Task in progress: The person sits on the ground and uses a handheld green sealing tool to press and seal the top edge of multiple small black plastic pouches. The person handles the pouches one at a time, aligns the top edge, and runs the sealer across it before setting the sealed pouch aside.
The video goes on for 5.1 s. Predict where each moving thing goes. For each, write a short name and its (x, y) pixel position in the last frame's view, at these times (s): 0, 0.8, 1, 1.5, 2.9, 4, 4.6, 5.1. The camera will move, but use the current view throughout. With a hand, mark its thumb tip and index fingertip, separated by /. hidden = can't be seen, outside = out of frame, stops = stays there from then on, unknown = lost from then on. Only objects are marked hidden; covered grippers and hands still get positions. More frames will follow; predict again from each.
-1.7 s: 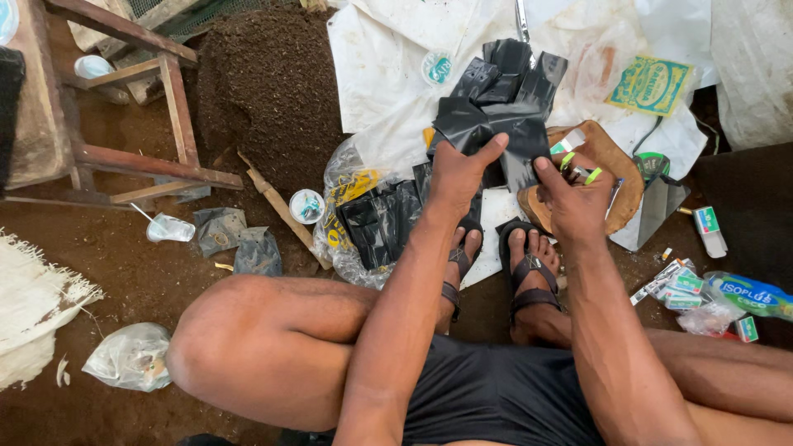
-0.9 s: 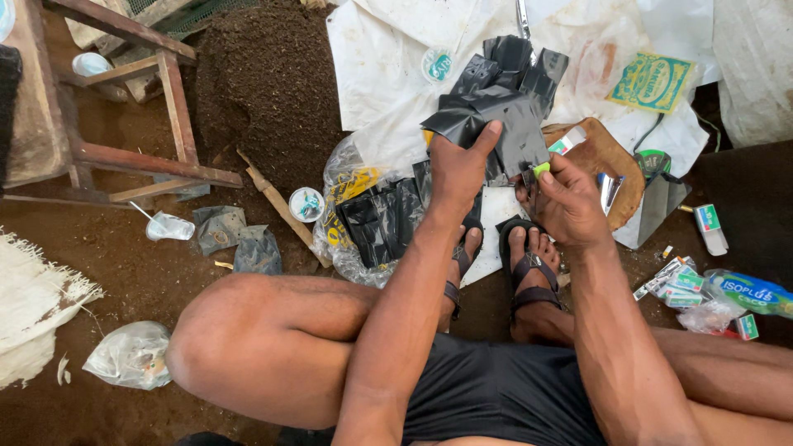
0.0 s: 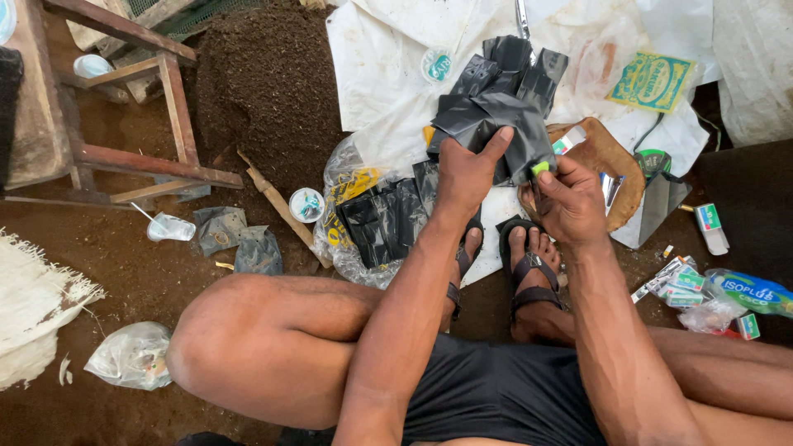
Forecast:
green and metal stapler: (538, 178) (550, 177) (551, 174) (535, 182) (533, 184) (582, 164) (573, 166) (538, 173)
bunch of black plastic pouches: (494, 129) (493, 129) (494, 129) (490, 127) (492, 132) (477, 139) (491, 138) (474, 124)
left hand: (510, 131)/(500, 152) (506, 133)/(501, 138) (508, 133)/(502, 143) (506, 128)/(497, 129) (512, 131)/(504, 133) (490, 130)/(504, 128) (511, 142)/(507, 136) (485, 128)/(472, 116)
right hand: (544, 175)/(534, 165) (559, 168)/(548, 159) (560, 167)/(549, 160) (547, 177)/(532, 168) (541, 180)/(528, 167) (547, 155)/(553, 152) (534, 161)/(538, 166) (550, 168)/(536, 162)

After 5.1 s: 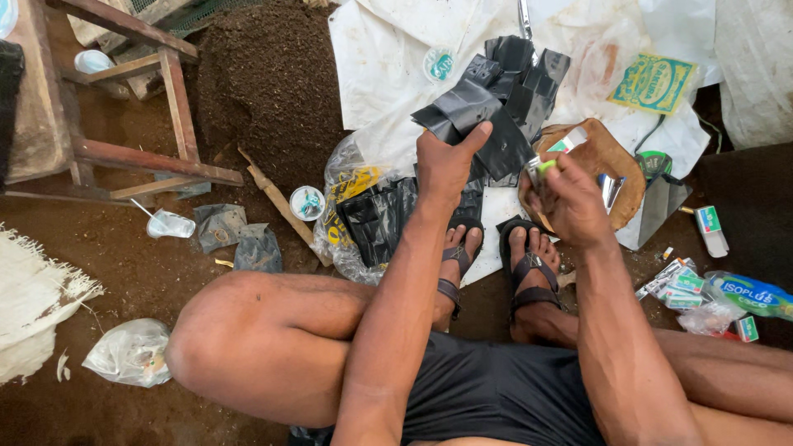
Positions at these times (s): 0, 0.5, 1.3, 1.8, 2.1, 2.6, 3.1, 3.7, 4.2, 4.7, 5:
green and metal stapler: (540, 173) (529, 182) (527, 182) (541, 177) (541, 178) (543, 177) (529, 184) (526, 187) (580, 162) (559, 165) (565, 172)
bunch of black plastic pouches: (477, 124) (485, 126) (488, 128) (486, 128) (489, 130) (491, 131) (489, 127) (494, 129) (497, 127) (487, 137) (489, 141)
left hand: (488, 128)/(475, 117) (501, 132)/(489, 135) (505, 136)/(494, 140) (502, 136)/(492, 136) (505, 138)/(494, 141) (507, 140)/(497, 138) (507, 132)/(493, 133) (516, 132)/(492, 146) (508, 131)/(485, 164) (513, 142)/(514, 141) (515, 138)/(509, 141)
right hand: (552, 169)/(539, 163) (541, 175)/(521, 165) (540, 174)/(525, 170) (555, 170)/(538, 166) (555, 168)/(541, 164) (553, 167)/(543, 167) (543, 175)/(526, 177) (534, 178)/(521, 175) (547, 161)/(558, 165) (517, 176)/(531, 171) (528, 166)/(532, 170)

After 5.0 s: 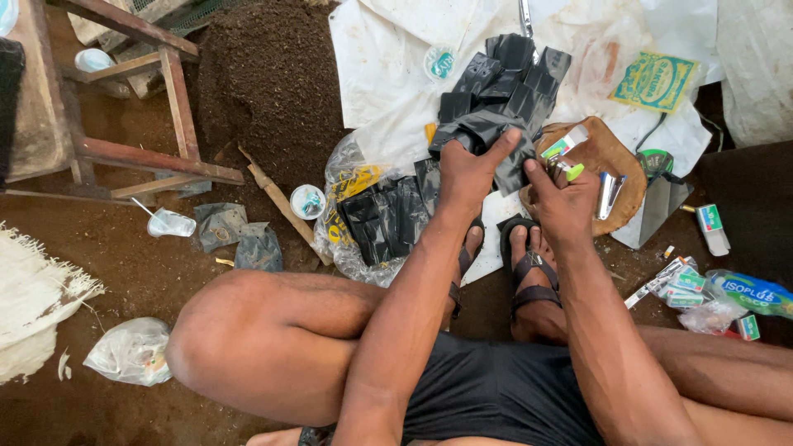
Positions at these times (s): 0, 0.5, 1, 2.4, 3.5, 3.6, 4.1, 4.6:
green and metal stapler: (565, 171) (611, 157) (616, 159) (542, 175) (541, 174) (541, 174) (550, 169) (553, 169)
bunch of black plastic pouches: (489, 140) (500, 128) (509, 136) (499, 124) stops
left hand: (516, 137)/(509, 140) (512, 155)/(516, 142) (479, 127)/(515, 129) (525, 133)/(511, 135) stops
right hand: (529, 166)/(532, 169) (572, 152)/(580, 152) (572, 143)/(579, 140) (555, 164)/(536, 157) (555, 162)/(538, 155) (554, 161)/(537, 156) (564, 158)/(546, 161) (568, 157)/(553, 159)

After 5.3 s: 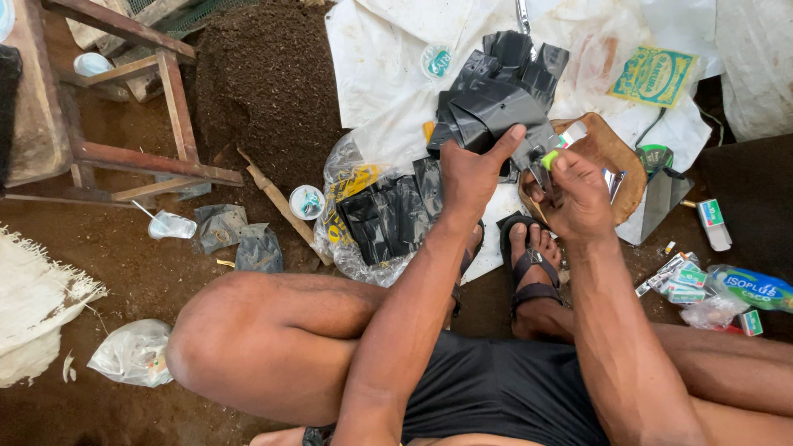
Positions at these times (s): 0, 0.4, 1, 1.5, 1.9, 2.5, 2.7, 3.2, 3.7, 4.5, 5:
green and metal stapler: (546, 170) (534, 177) (545, 170) (595, 158) (566, 165) (555, 158) (539, 167) (534, 174) (532, 174) (550, 168) (550, 167)
bunch of black plastic pouches: (501, 119) (504, 124) (504, 127) (483, 124) (509, 140) (490, 129) (477, 125) (489, 126) (490, 128) stops
left hand: (520, 129)/(508, 132) (527, 133)/(503, 151) (528, 137)/(512, 142) (509, 136)/(518, 133) (527, 144)/(510, 145) (495, 129)/(489, 120) (484, 120)/(479, 124) (503, 127)/(491, 146) (504, 127)/(495, 144) (501, 129)/(488, 153) (507, 131)/(493, 158)
right hand: (562, 160)/(541, 164) (548, 168)/(533, 170) (558, 165)/(545, 166) (565, 150)/(571, 154) (526, 164)/(537, 169) (575, 153)/(549, 148) (554, 162)/(534, 157) (547, 167)/(527, 155) (543, 167)/(531, 159) (563, 161)/(546, 152) (559, 158)/(550, 157)

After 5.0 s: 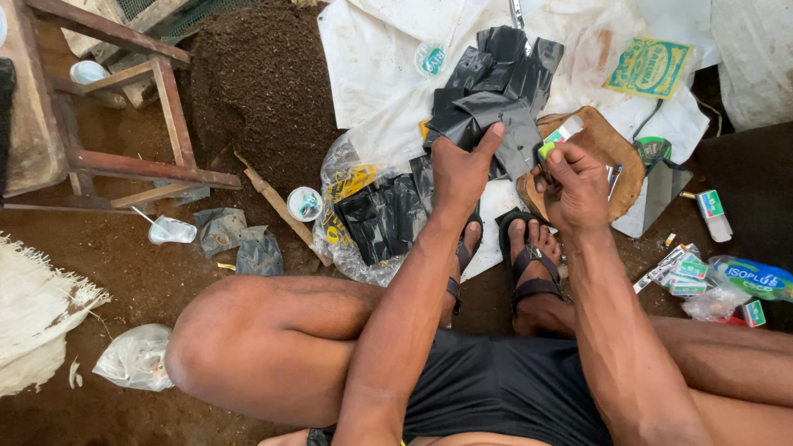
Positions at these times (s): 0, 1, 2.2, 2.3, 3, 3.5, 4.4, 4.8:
green and metal stapler: (545, 162) (523, 172) (566, 163) (571, 160) (519, 170) (523, 170) (537, 169) (536, 165)
left hand: (501, 127)/(488, 155) (502, 124)/(489, 139) (501, 133)/(494, 131) (498, 134)/(493, 134) (487, 118)/(466, 152) (495, 123)/(475, 152) (494, 124)/(479, 140) (499, 125)/(480, 153)
right hand: (554, 153)/(545, 152) (533, 165)/(522, 165) (524, 156)/(531, 159) (531, 152)/(538, 154) (528, 163)/(513, 160) (531, 164)/(517, 156) (547, 158)/(532, 155) (546, 158)/(536, 156)

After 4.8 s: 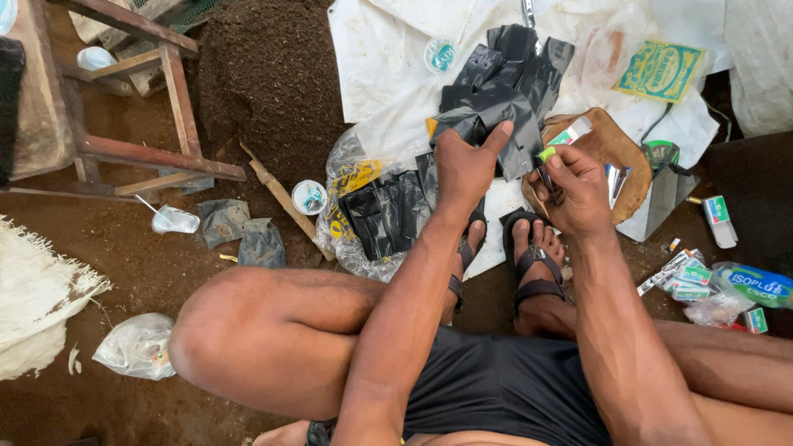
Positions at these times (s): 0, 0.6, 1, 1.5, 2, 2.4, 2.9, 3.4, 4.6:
green and metal stapler: (545, 166) (543, 175) (528, 177) (527, 178) (524, 175) (568, 159) (517, 166) (544, 178) (565, 176)
bunch of black plastic pouches: (492, 125) (491, 124) (493, 121) (497, 123) (494, 124) (493, 136) (469, 152) (498, 174) (560, 208)
left hand: (510, 124)/(489, 152) (504, 120)/(493, 139) (513, 122)/(487, 161) (515, 126)/(492, 160) (513, 126)/(490, 155) (498, 138)/(495, 133) (462, 147)/(466, 141) (480, 165)/(490, 161) (555, 180)/(553, 165)
right hand: (556, 159)/(546, 157) (558, 167)/(539, 166) (539, 169)/(526, 171) (533, 170)/(527, 170) (525, 171)/(520, 169) (533, 162)/(543, 160) (493, 168)/(503, 177) (527, 197)/(534, 200) (564, 189)/(567, 177)

